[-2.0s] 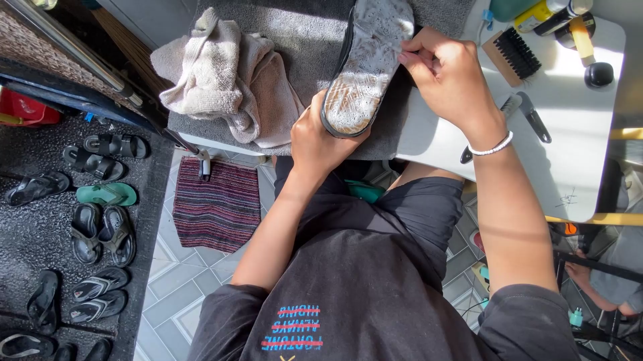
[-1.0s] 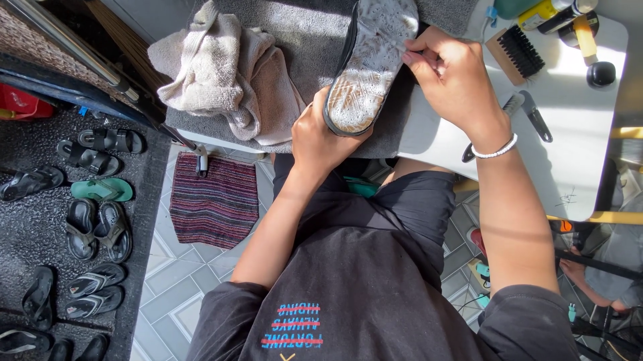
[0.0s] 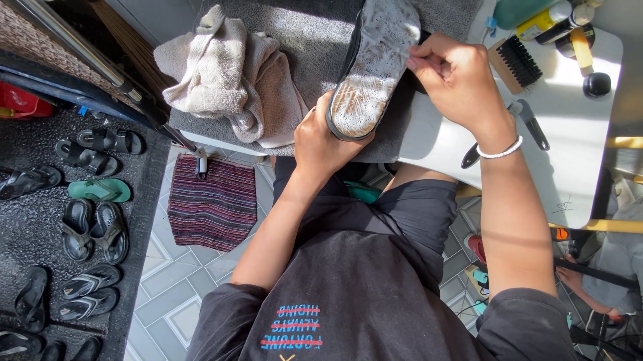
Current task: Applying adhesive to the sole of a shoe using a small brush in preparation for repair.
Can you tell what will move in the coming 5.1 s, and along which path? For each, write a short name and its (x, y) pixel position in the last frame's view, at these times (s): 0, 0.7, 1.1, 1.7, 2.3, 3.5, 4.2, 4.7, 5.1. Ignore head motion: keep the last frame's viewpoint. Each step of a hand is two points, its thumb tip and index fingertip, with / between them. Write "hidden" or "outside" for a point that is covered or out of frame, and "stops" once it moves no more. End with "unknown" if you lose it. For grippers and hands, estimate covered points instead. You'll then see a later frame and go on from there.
toothbrush: (410, 56) (415, 80) (412, 105) (395, 138) (426, 80) (415, 77) (436, 20) (439, 27) (433, 19)
right hand: (413, 62)/(415, 65) (423, 85)/(423, 85) (421, 116)/(423, 115) (405, 141)/(403, 144) (439, 92)/(438, 91) (430, 78)/(431, 83) (441, 30)/(441, 38) (449, 37)/(446, 50) (437, 25)/(437, 38)

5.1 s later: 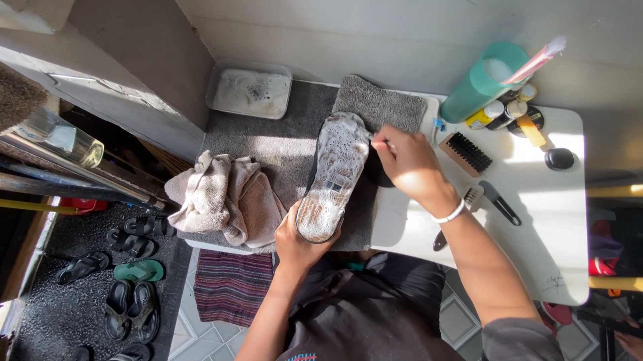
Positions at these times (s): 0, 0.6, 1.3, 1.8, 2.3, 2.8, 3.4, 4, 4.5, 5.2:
toothbrush: (374, 138) (366, 126) (377, 134) (361, 181) (359, 179) (364, 182) (372, 176) (369, 155) (361, 195) (284, 83)
right hand: (377, 143)/(381, 151) (368, 134)/(370, 138) (384, 143)/(386, 150) (367, 189)/(366, 195) (366, 187)/(369, 192) (376, 193)/(374, 196) (383, 189)/(380, 193) (376, 160)/(374, 162) (371, 205)/(367, 205) (286, 87)/(284, 86)

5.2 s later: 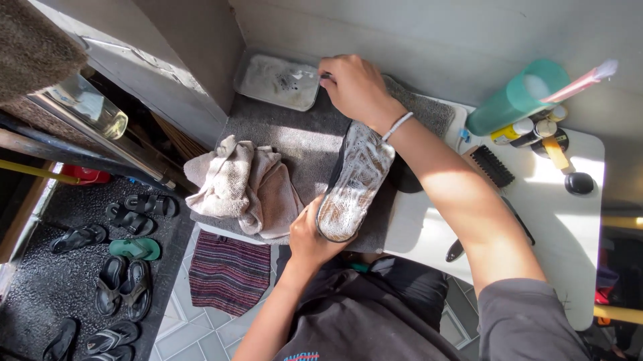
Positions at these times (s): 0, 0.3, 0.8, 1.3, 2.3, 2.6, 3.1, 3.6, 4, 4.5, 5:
toothbrush: (320, 76) (293, 79) (294, 65) (365, 118) (408, 140) (409, 138) (410, 139) (407, 154) (399, 175) (399, 180) (401, 184)
right hand: (322, 80)/(320, 80) (303, 78)/(296, 85) (296, 66)/(295, 72) (377, 119)/(367, 120) (419, 149)/(416, 146) (420, 146)/(416, 142) (421, 147)/(417, 143) (415, 164)/(412, 159) (408, 182)/(405, 181) (411, 190)/(410, 192) (409, 198)/(407, 198)

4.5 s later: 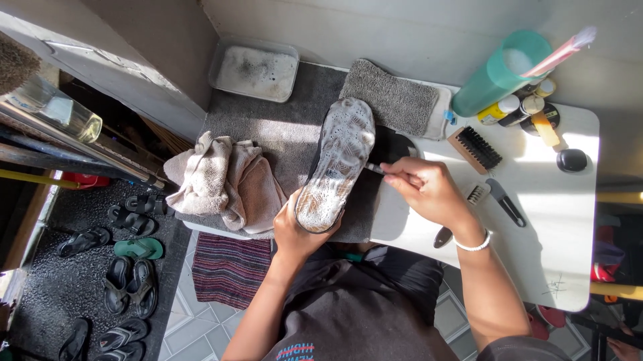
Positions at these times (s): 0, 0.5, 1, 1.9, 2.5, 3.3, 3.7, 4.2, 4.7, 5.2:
toothbrush: (377, 168) (378, 172) (372, 180) (377, 184) (371, 190) (358, 208) (366, 190) (365, 184) (345, 207) (345, 203)
right hand: (388, 178)/(388, 179) (387, 186)/(385, 186) (389, 182)/(385, 181) (391, 196)/(389, 195) (384, 200)/(381, 199) (373, 219)/(365, 214) (378, 200)/(372, 200) (373, 192)/(367, 188) (355, 212)/(349, 218) (355, 211)/(349, 215)

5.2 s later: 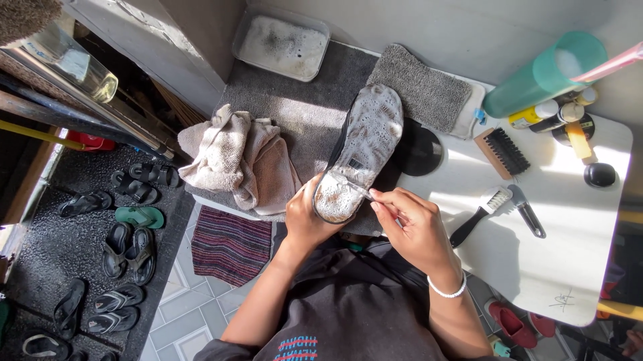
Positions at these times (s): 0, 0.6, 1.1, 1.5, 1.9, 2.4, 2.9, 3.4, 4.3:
toothbrush: (366, 193) (360, 199) (360, 202) (362, 221) (376, 215) (376, 202) (373, 205) (379, 192) (391, 174)
right hand: (375, 202)/(368, 205) (370, 207)/(365, 210) (371, 211)/(364, 210) (377, 232)/(372, 235) (388, 229)/(383, 229) (384, 214)/(381, 212) (383, 216)/(378, 214) (386, 204)/(383, 203) (397, 184)/(395, 178)

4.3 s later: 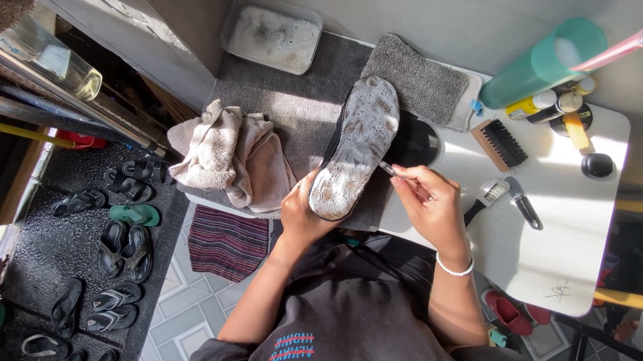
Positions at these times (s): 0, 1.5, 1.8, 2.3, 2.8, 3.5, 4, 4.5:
toothbrush: (388, 169) (363, 219) (357, 221) (387, 189) (398, 175) (386, 200) (358, 213) (360, 210)
right hand: (395, 179)/(392, 173) (374, 228)/(370, 230) (369, 227)/(362, 229) (397, 201)/(393, 197) (405, 187)/(404, 180) (395, 215)/(392, 210) (369, 220)/(366, 223) (369, 223)/(365, 217)

